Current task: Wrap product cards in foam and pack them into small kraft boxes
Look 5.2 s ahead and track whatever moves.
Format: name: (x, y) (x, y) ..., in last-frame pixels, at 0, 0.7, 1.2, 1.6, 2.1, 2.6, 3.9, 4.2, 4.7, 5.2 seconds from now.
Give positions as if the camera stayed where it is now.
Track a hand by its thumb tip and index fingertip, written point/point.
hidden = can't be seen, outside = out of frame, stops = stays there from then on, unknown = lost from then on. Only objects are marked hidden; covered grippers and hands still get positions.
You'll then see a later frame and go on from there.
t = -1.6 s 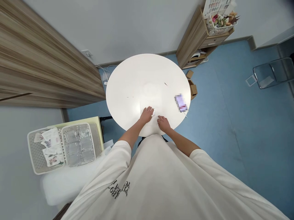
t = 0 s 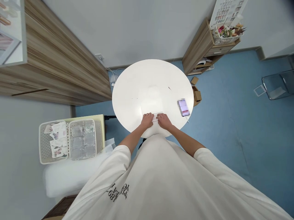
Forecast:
white foam wrapping sheet: (153, 110) (150, 113) (151, 110) (152, 110) (150, 113) (154, 110) (151, 113) (149, 113) (146, 113) (146, 115)
left hand: (151, 122)/(154, 117) (152, 123)/(152, 120) (151, 121)/(152, 112) (152, 122)/(154, 111) (151, 127)/(152, 120) (151, 117)/(151, 117) (150, 128)/(154, 120) (150, 129)/(153, 120) (148, 129)/(151, 122) (144, 126)/(139, 123)
right hand: (160, 120)/(156, 118) (156, 122)/(155, 119) (158, 116)/(158, 112) (159, 119)/(158, 111) (157, 126)/(153, 119) (160, 121)/(160, 113) (157, 117)/(161, 115) (158, 118)/(161, 115) (154, 121)/(152, 119) (153, 122)/(151, 118)

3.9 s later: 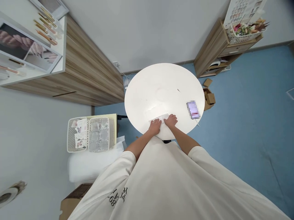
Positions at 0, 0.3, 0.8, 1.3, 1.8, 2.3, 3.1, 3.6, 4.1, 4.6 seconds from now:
white foam wrapping sheet: (159, 114) (158, 114) (152, 115) (152, 117) (152, 118) (156, 114) (156, 115) (156, 115) (156, 119) (155, 118)
left hand: (158, 129)/(162, 121) (158, 129)/(161, 121) (155, 129)/(159, 123) (152, 127)/(148, 123) (153, 123)/(151, 123) (158, 122)/(157, 120) (158, 124)/(159, 119) (157, 127)/(160, 120) (159, 130)/(160, 123) (155, 124)/(154, 120)
right hand: (165, 119)/(170, 116) (166, 120)/(169, 117) (161, 122)/(160, 120) (161, 123)/(159, 119) (161, 123)/(159, 119) (162, 123)/(159, 119) (165, 125)/(159, 121) (165, 125)/(160, 122) (164, 128)/(161, 125) (160, 120)/(158, 119)

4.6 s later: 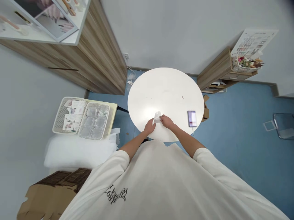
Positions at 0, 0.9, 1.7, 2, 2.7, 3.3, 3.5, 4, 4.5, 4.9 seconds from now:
white foam wrapping sheet: (158, 117) (158, 117) (141, 112) (140, 112) stops
small kraft cardboard box: (48, 200) (48, 200) (48, 200) (48, 200) (48, 200) (48, 200) (48, 200) (48, 200) (56, 197) (59, 194)
left hand: (155, 124)/(154, 119) (153, 128)/(158, 121) (137, 123)/(140, 114) (135, 122)/(139, 113) (137, 126)/(141, 118) (144, 150)/(145, 142) (141, 156)/(141, 147) (109, 181)/(106, 172) (71, 215)/(63, 212) outside/(64, 215)
right hand: (161, 120)/(159, 119) (160, 121)/(160, 116) (142, 118)/(142, 111) (141, 119)/(141, 111) (151, 126)/(150, 121) (156, 145)/(154, 140) (153, 149)/(151, 144) (118, 167)/(116, 162) (73, 205)/(67, 204) (74, 203)/(72, 195)

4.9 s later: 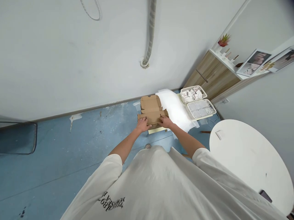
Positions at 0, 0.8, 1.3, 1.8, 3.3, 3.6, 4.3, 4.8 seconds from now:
small kraft cardboard box: (152, 111) (152, 107) (153, 104) (181, 101) (245, 160) (243, 158) (237, 156) (240, 156)
left hand: (151, 125)/(148, 121) (149, 122)/(152, 122) (152, 117)/(156, 114) (177, 117)/(183, 109) (232, 157)/(236, 160) (231, 156)/(234, 157) (227, 156)/(231, 155) (235, 160)/(237, 158)
right hand: (159, 123)/(159, 119) (162, 120)/(161, 119) (165, 115)/(162, 110) (193, 114)/(192, 107) (248, 176)/(246, 172) (242, 172)/(241, 168) (238, 168)/(236, 166) (243, 168)/(238, 167)

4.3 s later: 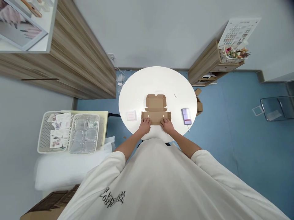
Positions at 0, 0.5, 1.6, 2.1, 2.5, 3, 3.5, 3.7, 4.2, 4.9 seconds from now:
left hand: (150, 127)/(152, 120) (155, 122)/(155, 116) (155, 122)/(156, 114) (155, 122)/(155, 115) (144, 121)/(143, 113) (147, 120)/(148, 115) (152, 123)/(153, 117) (152, 124)/(153, 118) (150, 123)/(151, 120) (151, 121)/(154, 111)
right hand: (161, 125)/(161, 121) (162, 121)/(162, 121) (166, 109)/(165, 108) (160, 121)/(160, 110) stops

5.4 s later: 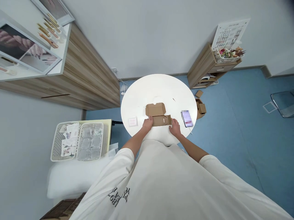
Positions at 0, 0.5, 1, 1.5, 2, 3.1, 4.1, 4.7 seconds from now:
left hand: (152, 126)/(153, 116) (151, 126)/(153, 117) (150, 126)/(153, 117) (150, 126)/(153, 117) (151, 127)/(153, 117) (151, 127)/(153, 118) (131, 124)/(128, 122) (133, 124)/(129, 122)
right hand: (171, 127)/(172, 118) (168, 124)/(168, 116) (166, 123)/(165, 118) (162, 126)/(162, 121) (163, 126)/(162, 122) (164, 126)/(160, 117) stops

